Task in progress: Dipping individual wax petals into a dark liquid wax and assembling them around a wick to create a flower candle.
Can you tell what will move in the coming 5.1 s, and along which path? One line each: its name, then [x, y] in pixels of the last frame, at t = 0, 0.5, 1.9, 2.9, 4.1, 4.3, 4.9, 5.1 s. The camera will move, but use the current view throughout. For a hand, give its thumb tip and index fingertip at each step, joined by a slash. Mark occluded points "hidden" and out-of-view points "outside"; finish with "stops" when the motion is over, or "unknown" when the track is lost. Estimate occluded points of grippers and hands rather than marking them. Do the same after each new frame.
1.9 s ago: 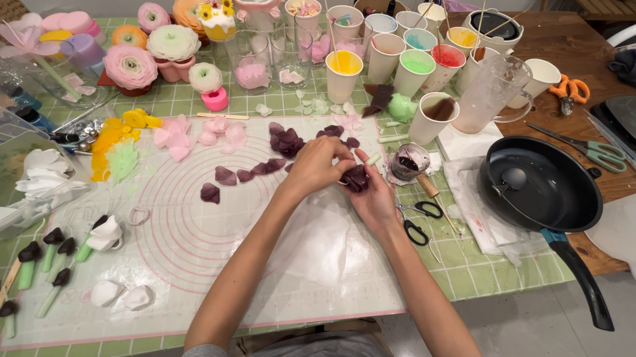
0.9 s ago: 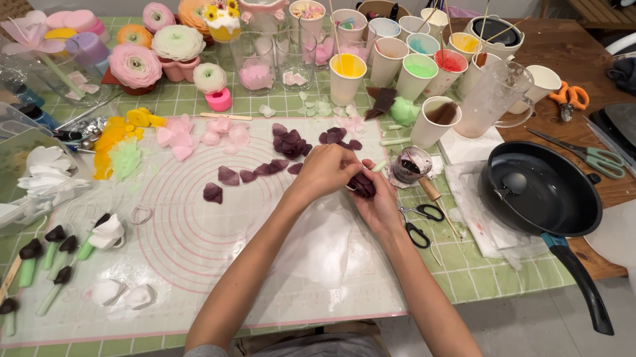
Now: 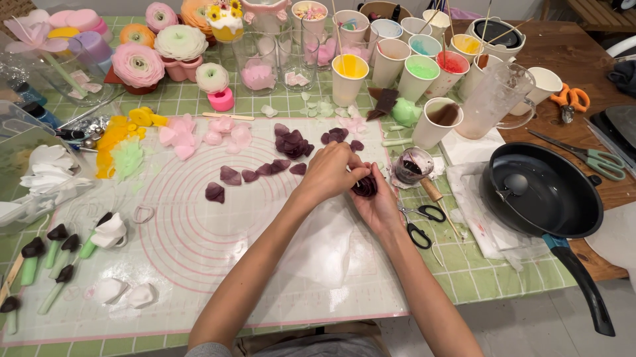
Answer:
purple wax petal: hidden hidden hidden [357, 130] [417, 158] [412, 143] hidden hidden
left hand: [366, 173]/[362, 169] [372, 181]/[360, 173] [366, 163]/[362, 168] [354, 132]/[347, 126] [412, 157]/[414, 150] [408, 143]/[407, 138] [366, 173]/[369, 170] [362, 173]/[370, 171]

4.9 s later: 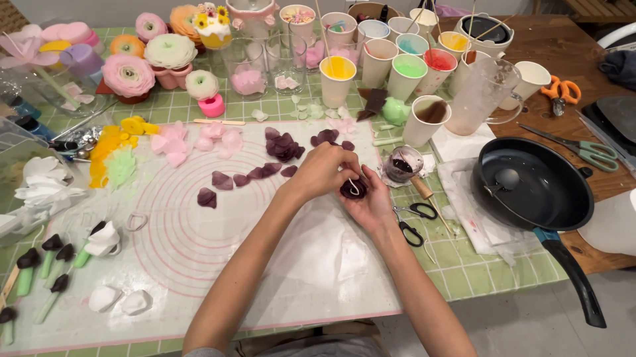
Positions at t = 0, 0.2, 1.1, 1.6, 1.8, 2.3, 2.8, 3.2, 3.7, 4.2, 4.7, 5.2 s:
left hand: [351, 175]/[354, 172] [347, 175]/[355, 172] [346, 175]/[354, 171] [348, 176]/[353, 173] [348, 176]/[355, 173] [347, 169]/[357, 164] [347, 163]/[359, 156] [350, 163]/[364, 154] [351, 162]/[356, 157] [353, 174]/[355, 165] [313, 145]/[314, 142] [318, 152]/[319, 150]
right hand: [366, 167]/[350, 166] [366, 168]/[350, 166] [364, 170]/[353, 168] [367, 167]/[353, 165] [365, 169]/[352, 168] [367, 167]/[356, 165] [373, 165]/[364, 162] [374, 166]/[363, 161] [370, 167]/[364, 160] [377, 163]/[362, 160] [372, 168]/[360, 168] [368, 166]/[350, 164]

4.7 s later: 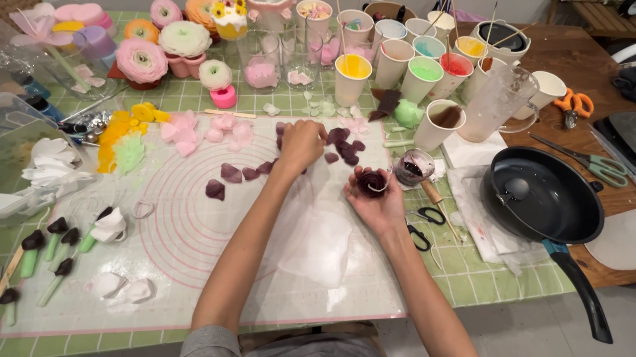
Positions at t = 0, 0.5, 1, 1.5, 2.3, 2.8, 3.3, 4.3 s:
dark purple wax flower candle with wick: [372, 184] [364, 186] [362, 188] [363, 189] [360, 191] [363, 196] [361, 191] [367, 191]
purple wax petal: hidden hidden hidden [343, 136] [414, 149] [407, 147] [400, 145] hidden
left hand: [324, 143]/[325, 141] [328, 151]/[329, 149] [338, 138]/[343, 136] [340, 131]/[341, 131] [410, 146]/[409, 141] [406, 157]/[409, 157] [393, 144]/[392, 139] [358, 181]/[362, 180]
right hand: [382, 171]/[371, 170] [379, 168]/[360, 164] [373, 173]/[357, 168] [374, 174]/[358, 169] [369, 176]/[356, 169] [369, 175]/[359, 173] [379, 171]/[358, 171] [374, 170]/[363, 172]

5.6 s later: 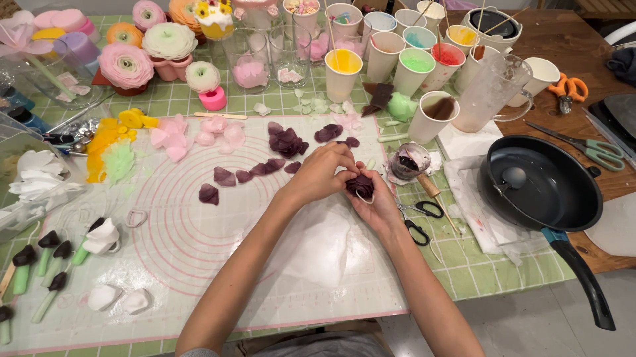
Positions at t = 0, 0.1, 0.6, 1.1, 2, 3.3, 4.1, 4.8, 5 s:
dark purple wax flower candle with wick: [360, 185] [360, 184] [360, 179] [358, 183] [356, 183] [358, 154] [358, 155] [354, 142] [358, 147]
left hand: [352, 177]/[354, 173] [351, 176]/[353, 172] [358, 171]/[354, 165] [357, 172]/[353, 170] [355, 169]/[351, 174] [350, 153]/[354, 142] [360, 178]/[357, 124] [353, 158]/[351, 128] [357, 163]/[358, 134]
right hand: [366, 170]/[357, 165] [366, 169]/[358, 163] [374, 163]/[362, 157] [372, 166]/[360, 162] [371, 167]/[361, 164] [378, 158]/[352, 151] [376, 160]/[353, 150] [379, 160]/[360, 150] [376, 161]/[361, 158]

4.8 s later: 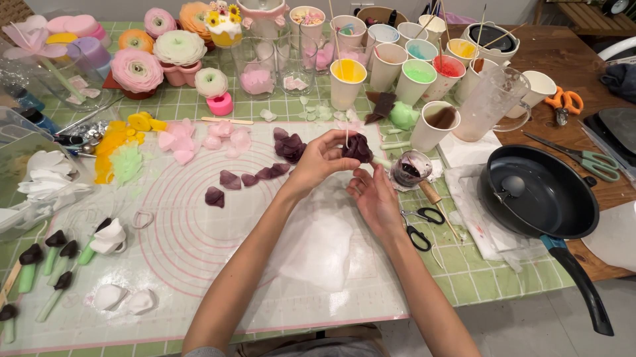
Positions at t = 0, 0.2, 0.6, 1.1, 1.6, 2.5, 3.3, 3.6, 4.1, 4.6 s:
dark purple wax flower candle with wick: [358, 149] [362, 154] [366, 159] [367, 158] [368, 160] [370, 162] [375, 173] [372, 178] [377, 173] [373, 165]
left hand: [357, 164]/[356, 135] [361, 170]/[362, 141] [365, 174]/[365, 146] [366, 175]/[371, 143] [367, 177]/[373, 146] [369, 182]/[376, 147] [372, 192]/[386, 157] [367, 197]/[381, 167] [372, 198]/[381, 153] [379, 192]/[379, 145]
right hand: [382, 167]/[363, 157] [379, 168]/[365, 165] [381, 168]/[371, 166] [379, 171]/[374, 161] [387, 173]/[375, 160] [389, 170]/[377, 162] [389, 166]/[379, 161] [384, 168]/[374, 161] [386, 170]/[372, 163] [396, 166]/[373, 155]

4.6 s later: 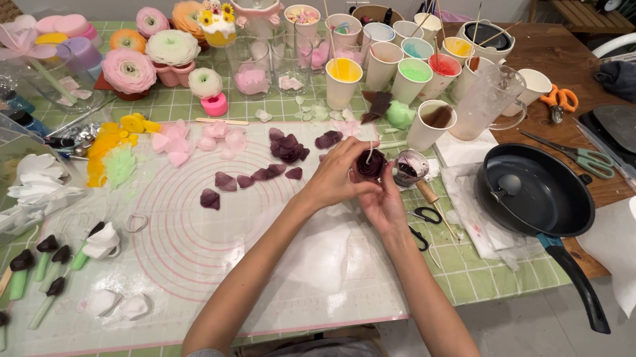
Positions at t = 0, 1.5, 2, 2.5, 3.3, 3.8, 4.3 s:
dark purple wax flower candle with wick: [370, 165] [367, 164] [367, 169] [372, 175] [367, 182] [363, 185] [360, 187]
left hand: [376, 192]/[376, 144] [376, 184]/[373, 148] [360, 186]/[375, 153] [365, 197]/[375, 156] [337, 159]/[339, 133] [321, 144]/[321, 136] [366, 127]/[367, 121]
right hand: [393, 165]/[370, 154] [387, 166]/[366, 159] [392, 163]/[362, 164] [388, 165]/[369, 161] [377, 167]/[354, 166] [373, 171]/[357, 169] [375, 166]/[358, 169]

